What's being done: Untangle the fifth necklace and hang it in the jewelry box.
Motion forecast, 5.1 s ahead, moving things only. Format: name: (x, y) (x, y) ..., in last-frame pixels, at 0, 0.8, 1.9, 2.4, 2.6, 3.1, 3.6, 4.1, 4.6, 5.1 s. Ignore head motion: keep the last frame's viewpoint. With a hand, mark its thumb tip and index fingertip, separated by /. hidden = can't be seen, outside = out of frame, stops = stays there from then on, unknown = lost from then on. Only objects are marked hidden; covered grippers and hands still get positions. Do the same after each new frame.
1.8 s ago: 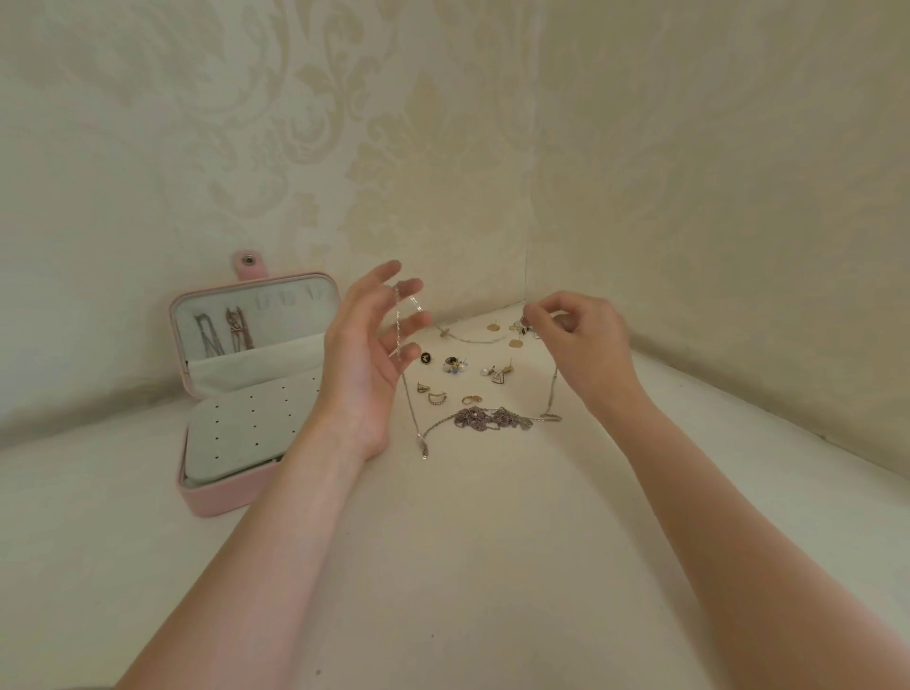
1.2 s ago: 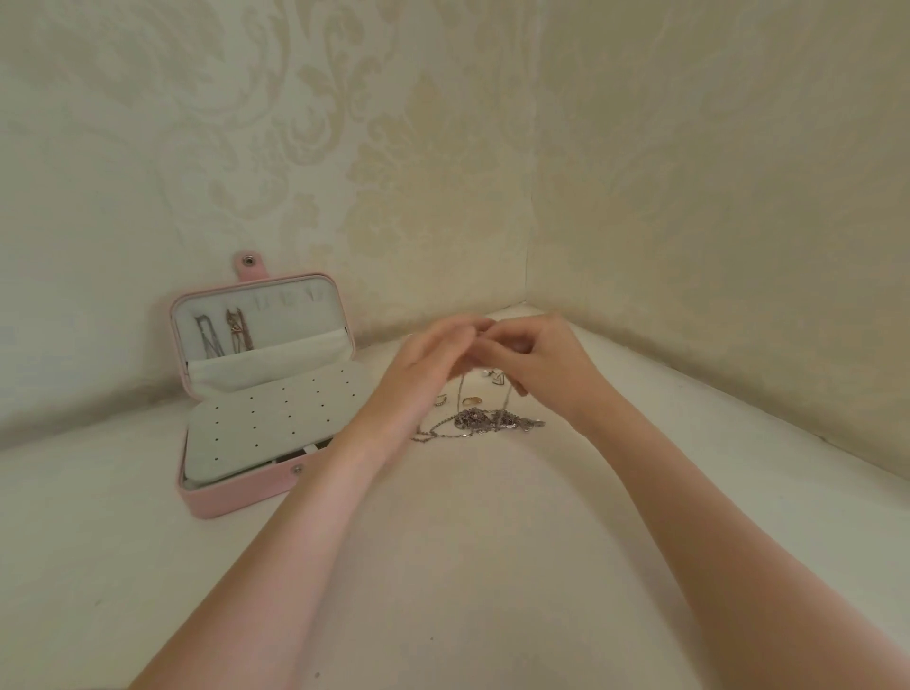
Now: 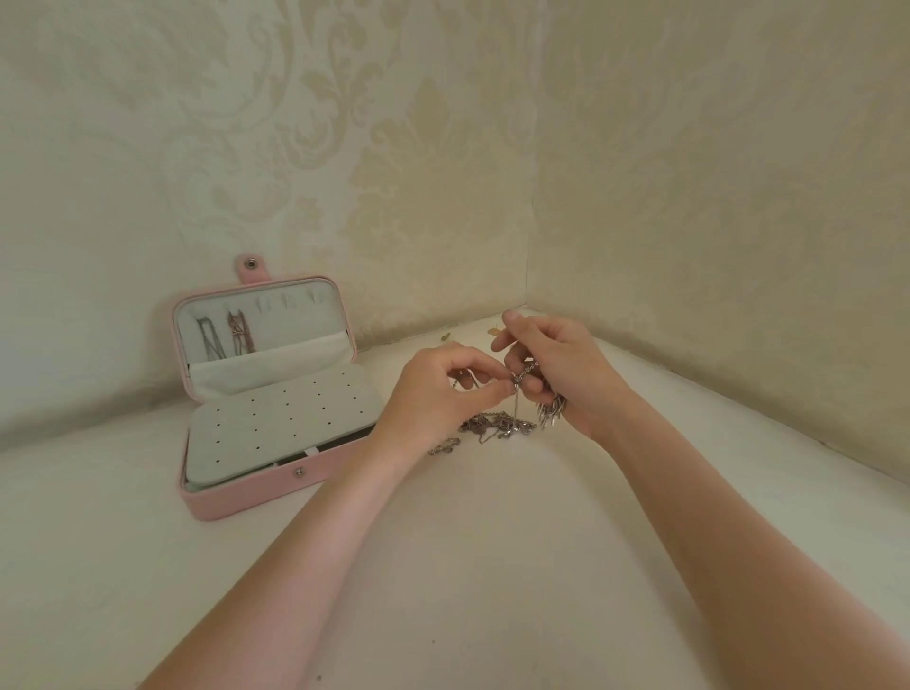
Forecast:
silver necklace with feather pendant: (535, 393) (533, 397) (507, 416) (513, 420) (511, 420) (515, 421) (495, 409) (510, 420) (510, 421) (502, 417)
left hand: (516, 385)/(517, 377) (509, 375)/(512, 366) (479, 384)/(482, 390) (482, 397)/(484, 396) (486, 398)/(481, 376) (485, 401)/(474, 364) (474, 376)/(464, 354) (484, 386)/(476, 351) (480, 386)/(459, 355) (477, 377)/(460, 351)
right hand: (504, 311)/(496, 348) (503, 311)/(496, 350) (487, 366)/(490, 376) (494, 394)/(492, 404) (486, 389)/(493, 394) (488, 393)/(497, 396) (484, 375)/(494, 380) (484, 383)/(491, 385) (485, 380)/(489, 383) (485, 374)/(489, 377)

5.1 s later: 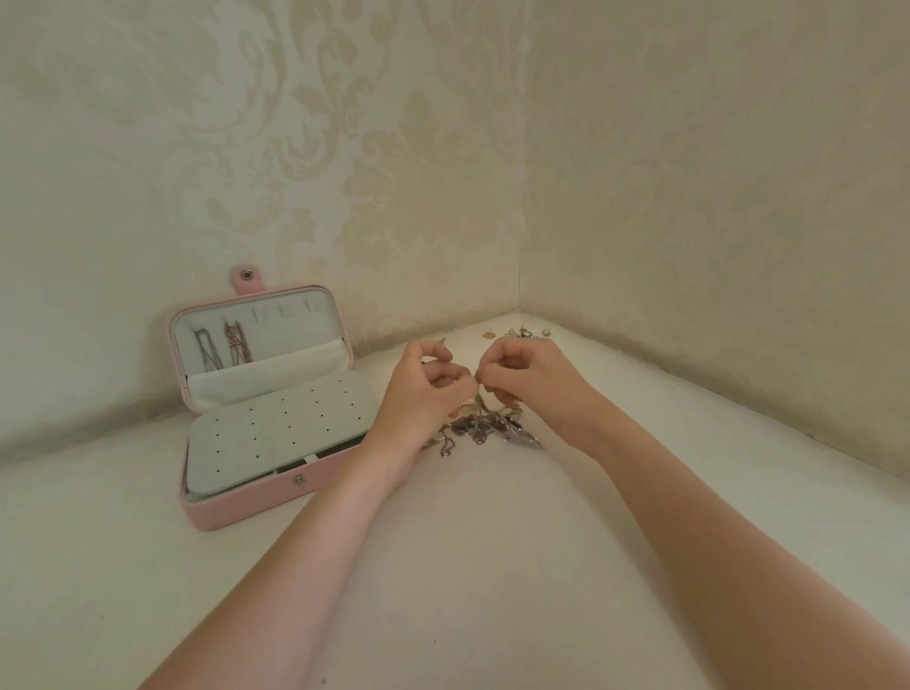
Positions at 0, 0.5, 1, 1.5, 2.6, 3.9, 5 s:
silver necklace with feather pendant: (498, 420) (485, 413) (478, 417) (490, 425) (491, 414) (463, 422) (461, 402)
left hand: (473, 381)/(455, 356) (468, 373)/(446, 358) (464, 367)/(444, 353) (474, 375)/(456, 361) (479, 360)/(481, 359) (458, 366)/(448, 375) (453, 376)/(444, 366)
right hand: (480, 378)/(484, 381) (474, 374)/(477, 383) (465, 373)/(468, 368) (472, 382)/(492, 358) (478, 354)/(504, 333) (462, 377)/(475, 353) (469, 364)/(486, 382)

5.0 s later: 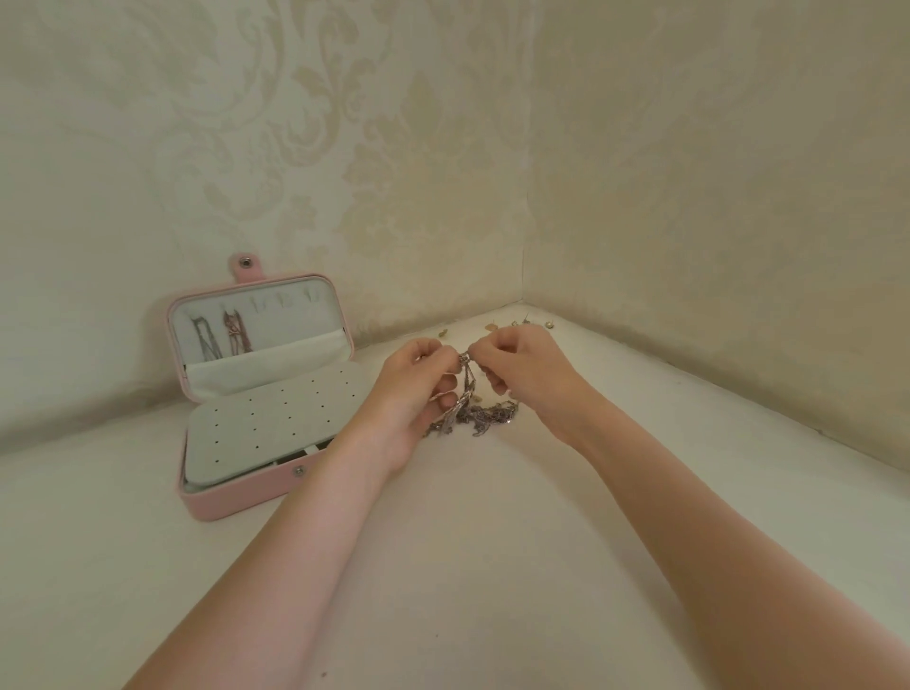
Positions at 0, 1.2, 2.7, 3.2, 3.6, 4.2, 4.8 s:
silver necklace with feather pendant: (464, 394) (475, 397) (493, 389) (467, 360) (478, 360) (462, 370) (437, 338)
left hand: (456, 367)/(447, 357) (467, 358)/(457, 345) (477, 376)/(482, 392) (447, 329)/(443, 336) (456, 337)/(447, 340) (466, 320)/(465, 333) (418, 282)/(440, 273)
right hand: (472, 355)/(490, 373) (480, 335)/(497, 350) (513, 278)/(483, 273) (529, 289)/(511, 300) (521, 294)/(520, 295) (489, 323)/(489, 329) (466, 388)/(465, 382)

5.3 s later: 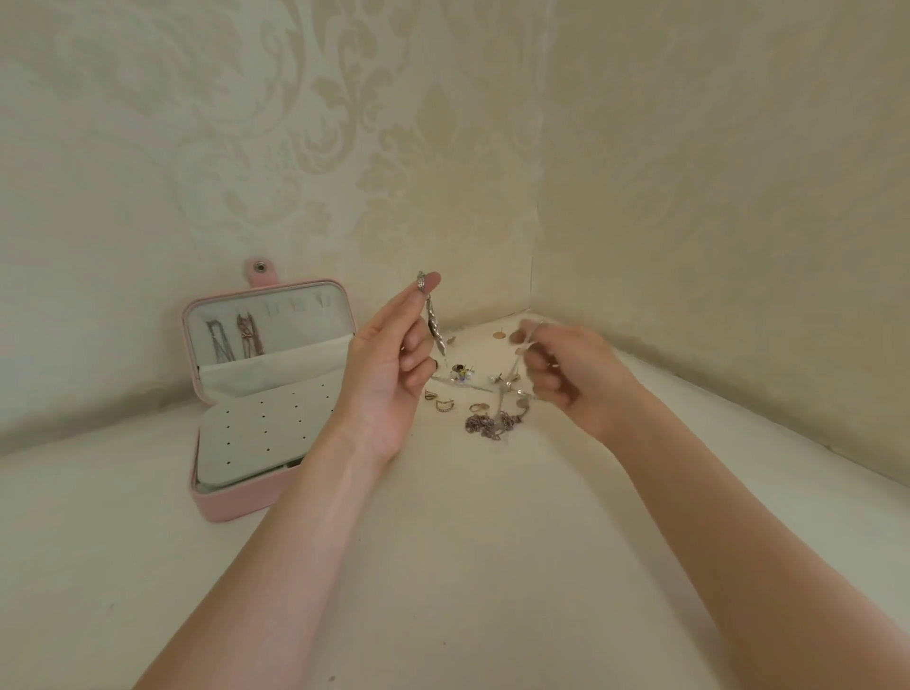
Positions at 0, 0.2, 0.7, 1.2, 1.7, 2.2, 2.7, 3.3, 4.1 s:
silver necklace with feather pendant: (441, 349) (477, 394) (450, 348) (422, 252) (338, 237) (280, 298) (255, 335) (302, 349) (268, 273)
left hand: (426, 292)/(445, 279) (416, 296)/(431, 282) (454, 299)/(481, 304) (394, 180)/(392, 206) (303, 63)/(306, 110) (250, 63)/(261, 88) (273, 291)/(297, 316) (276, 303)/(262, 335) (261, 291)/(268, 293)
right hand: (521, 328)/(515, 341) (612, 290)/(586, 309) (486, 386)/(463, 368) (444, 327)/(425, 353) (349, 379)/(359, 400) (221, 158)/(203, 188) (338, 149)/(317, 163) (272, 334)/(257, 335) (293, 235)/(298, 243)

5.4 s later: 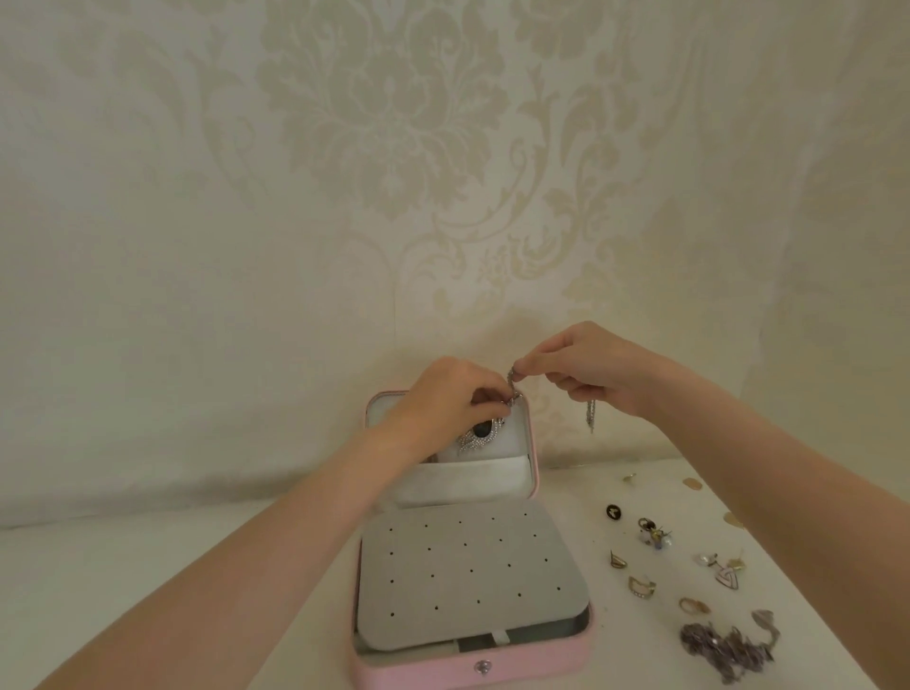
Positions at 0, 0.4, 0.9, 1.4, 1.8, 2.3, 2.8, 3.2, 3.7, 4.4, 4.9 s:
silver necklace with feather pendant: (495, 417) (499, 422) (468, 431) (455, 441) (452, 443) (441, 443) (446, 444) (448, 445) (447, 442) (452, 440) (458, 445)
left hand: (507, 406)/(512, 396) (489, 433)/(487, 430) (447, 427)/(455, 443) (437, 424)/(446, 421) (450, 415)/(455, 420) (427, 398)/(414, 424) (421, 393)/(409, 394) (421, 391)/(409, 389) (425, 393)/(413, 393) (454, 437)/(444, 459) (454, 437)/(458, 441)
right hand: (517, 371)/(513, 381) (512, 381)/(511, 389) (477, 396)/(479, 403) (444, 410)/(444, 411) (438, 405)/(449, 411) (445, 384)/(473, 401) (458, 409)/(472, 412) (451, 393)/(474, 415) (458, 383)/(475, 393) (444, 422)/(452, 433) (464, 425)/(473, 444)

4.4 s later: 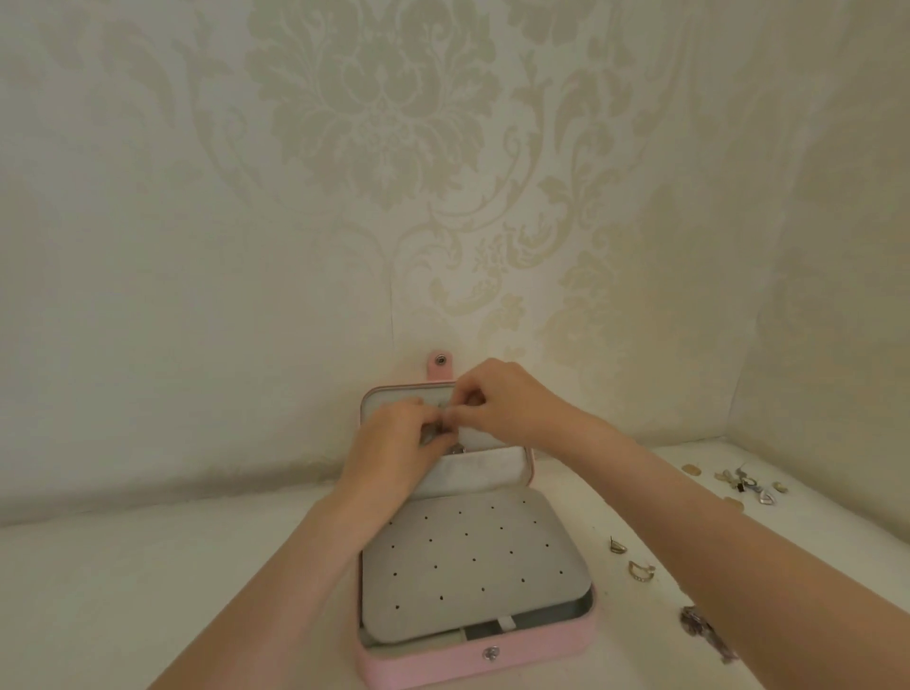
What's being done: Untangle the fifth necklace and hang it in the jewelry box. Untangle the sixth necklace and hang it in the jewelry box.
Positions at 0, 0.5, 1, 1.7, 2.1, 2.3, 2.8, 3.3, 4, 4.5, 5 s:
dark chunky chain necklace: (704, 630) (704, 630) (704, 630) (704, 630) (704, 630) (704, 630) (704, 630) (704, 630) outside outside outside
left hand: (452, 426)/(442, 448) (452, 426)/(456, 431) (422, 428)/(430, 425) (440, 444)/(429, 441) (430, 446)/(424, 448) (431, 444)/(427, 446) (424, 443)/(433, 438) (646, 543)/(653, 549) (751, 542)/(757, 553) (737, 534)/(750, 557) (745, 576)/(755, 566)
right hand: (442, 411)/(450, 423) (462, 415)/(472, 433) (495, 425)/(477, 430) (455, 450)/(462, 460) (454, 460)/(441, 446) (460, 452)/(444, 438) (502, 434)/(473, 438) (671, 538)/(650, 557) (754, 546)/(763, 563) (741, 547)/(743, 561) (768, 589)/(775, 605)

